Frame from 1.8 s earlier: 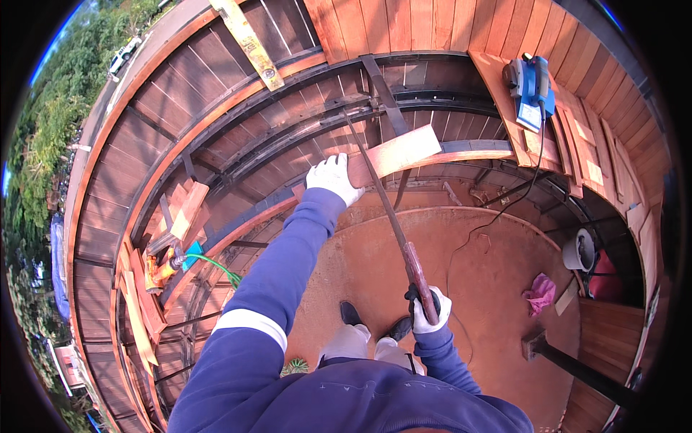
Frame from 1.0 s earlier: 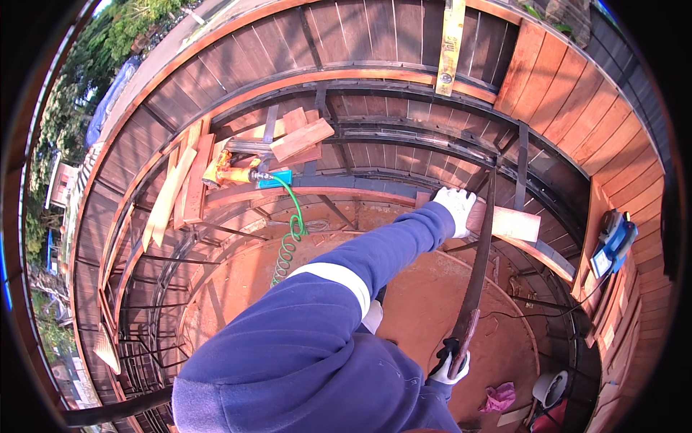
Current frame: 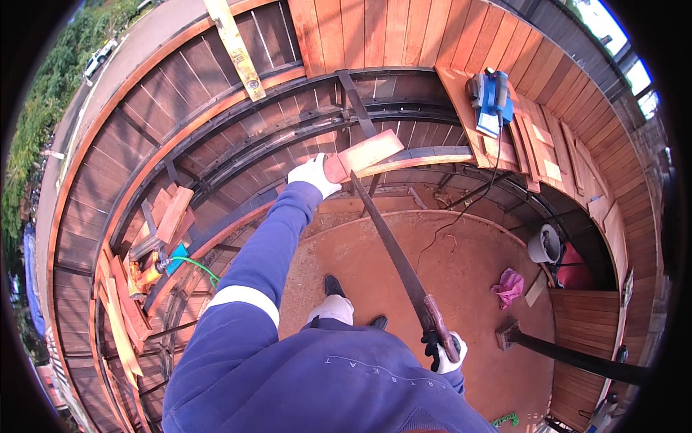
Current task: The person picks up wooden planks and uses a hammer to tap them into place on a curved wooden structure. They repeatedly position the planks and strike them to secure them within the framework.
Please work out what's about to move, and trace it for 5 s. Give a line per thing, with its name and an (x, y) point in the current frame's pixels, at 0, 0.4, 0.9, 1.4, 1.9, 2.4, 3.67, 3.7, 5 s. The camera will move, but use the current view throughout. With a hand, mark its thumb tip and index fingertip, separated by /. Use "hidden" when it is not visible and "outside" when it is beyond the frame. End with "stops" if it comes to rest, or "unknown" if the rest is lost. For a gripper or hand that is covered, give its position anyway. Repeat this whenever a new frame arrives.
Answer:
hand saw with reddish handle: (411, 276) (548, 216) (540, 137) (536, 155) (536, 155) (536, 155) (527, 152) (504, 155) (375, 193)
reddish wooden plank: (351, 161) (353, 156) (374, 181) (354, 268) (337, 300) (324, 291) (364, 169) (365, 169) (370, 167)
left hand: (339, 186)/(321, 159) (337, 187)/(325, 150) (374, 216)/(374, 214) (347, 279)/(336, 278) (329, 306)/(322, 304) (314, 303)/(303, 293) (339, 161)/(332, 166) (340, 159)/(333, 167) (349, 154)/(338, 167)
right hand: (434, 341)/(431, 339) (523, 250)/(533, 244) (502, 148)/(512, 127) (362, 261)/(355, 246) (343, 293)/(339, 279) (335, 285)/(329, 267) (525, 225)/(522, 216) (508, 232)/(503, 225) (382, 248)/(386, 244)

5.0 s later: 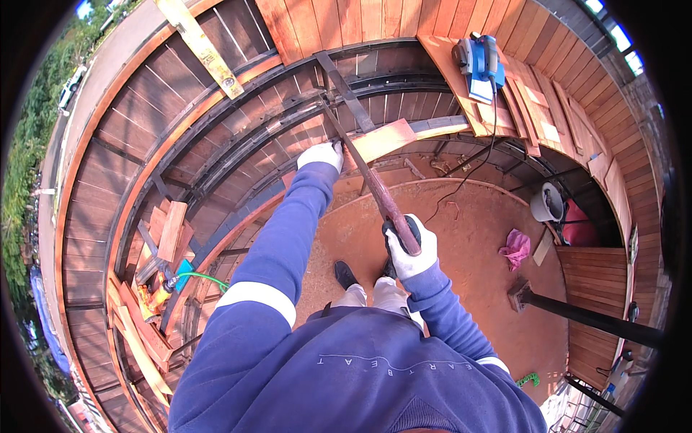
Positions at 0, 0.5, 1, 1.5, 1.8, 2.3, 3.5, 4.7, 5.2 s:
hand saw with reddish handle: (373, 182) (380, 202) (373, 187) (385, 206) (380, 201) (378, 192) (383, 190) (398, 212) (465, 194)
right hand: (388, 237)/(391, 232) (394, 256)/(399, 249) (385, 240)/(389, 236) (399, 261)/(403, 253) (393, 261)/(397, 255) (393, 249)/(397, 245) (406, 254)/(410, 249) (425, 275)/(427, 271) (492, 284)/(489, 279)

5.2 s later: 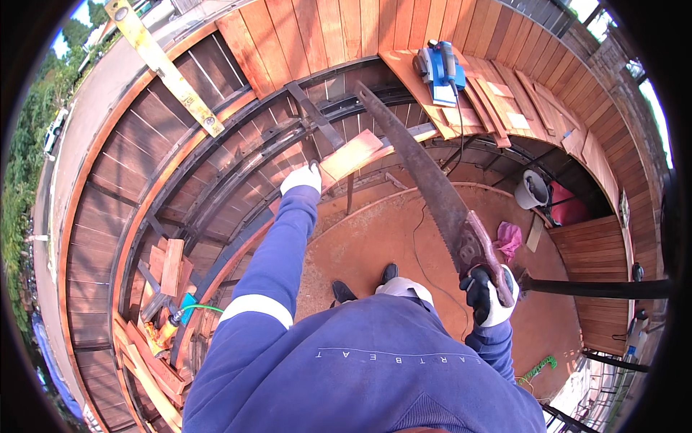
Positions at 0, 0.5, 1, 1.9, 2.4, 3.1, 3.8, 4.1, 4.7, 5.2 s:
hand saw with reddish handle: (438, 195) (505, 111) (497, 105) stops
reddish wooden plank: (338, 165) (346, 158) (339, 159) (275, 171) (276, 164) (337, 153) (336, 157) (336, 160) (335, 159) (335, 142)
short reddish wooden plank piece: hidden hidden hidden (332, 207) (310, 174) (358, 151) stops
left hand: (314, 163)/(308, 174) (310, 173)/(304, 175) (315, 183)/(310, 179) (315, 176)/(306, 178) (259, 160)/(279, 164) (320, 158)/(314, 160) (321, 161)/(314, 164) (319, 163)/(311, 166) (304, 164)/(297, 169) (308, 189)/(310, 188)
right hand: (477, 272)/(475, 269) (498, 139)/(506, 130) (356, 174)/(349, 147) (331, 212)/(344, 201) (312, 175)/(304, 159) (352, 141)/(353, 122) (347, 144)/(354, 126) (347, 145)/(355, 128) (353, 136)/(356, 126) (356, 141)/(352, 133)

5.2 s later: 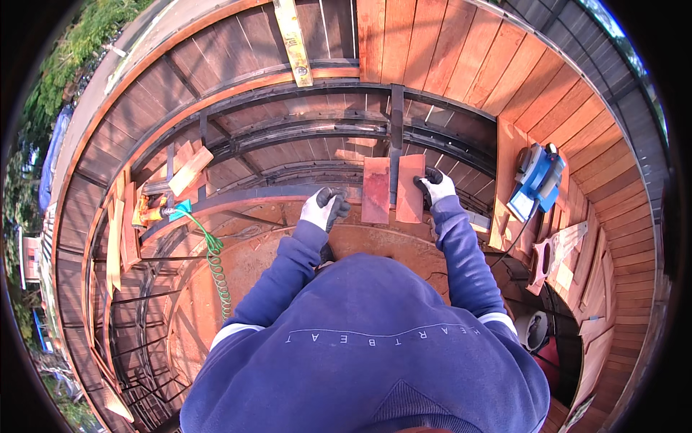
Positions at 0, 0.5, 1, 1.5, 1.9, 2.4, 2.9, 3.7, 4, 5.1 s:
reddish wooden plank: (376, 191) (376, 191) (377, 192) (376, 187) (374, 191) (372, 190) (373, 191) (336, 230) (411, 261) hidden
short reddish wooden plank piece: (410, 188) (401, 205) (420, 188) (413, 188) (403, 190) (406, 189) (415, 183) (381, 210) (416, 264) hidden
left hand: (340, 194)/(343, 193) (384, 197)/(389, 198) (358, 195)/(376, 180) (366, 163)/(359, 164) (375, 168)/(362, 170) (370, 171)/(358, 173) (378, 171)/(367, 175) (319, 213)/(326, 208) (392, 239)/(391, 237) (364, 285)/(364, 286)
right hand: (416, 180)/(419, 170) (420, 219)/(410, 206) (423, 198)/(432, 180) (415, 192)/(422, 175) (411, 198)/(426, 181) (412, 198)/(424, 182) (422, 191)/(432, 177) (384, 214)/(390, 217) (420, 267)/(421, 261) (574, 254)/(578, 256)

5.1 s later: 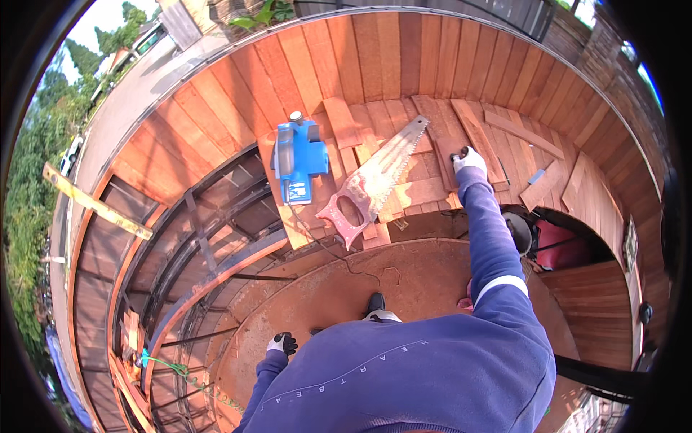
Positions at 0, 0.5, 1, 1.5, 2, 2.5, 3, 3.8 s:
long pale wooden plank: (130, 394) (130, 394) (130, 394) (130, 394) (141, 395) (132, 413) (190, 402) (303, 389)
left hand: (286, 332)/(291, 332) (305, 370)/(309, 373) (284, 417)/(290, 419) (279, 413)/(283, 411) (295, 416)/(300, 411) outside (173, 396)/(179, 386) (278, 364)/(288, 352)
right hand: (456, 156)/(467, 152) (294, 228)/(285, 210) (193, 361)/(184, 358) (151, 385)/(142, 385) (136, 373)/(128, 381) (139, 400)/(123, 396) (204, 418)/(187, 399) (315, 413)/(335, 393)

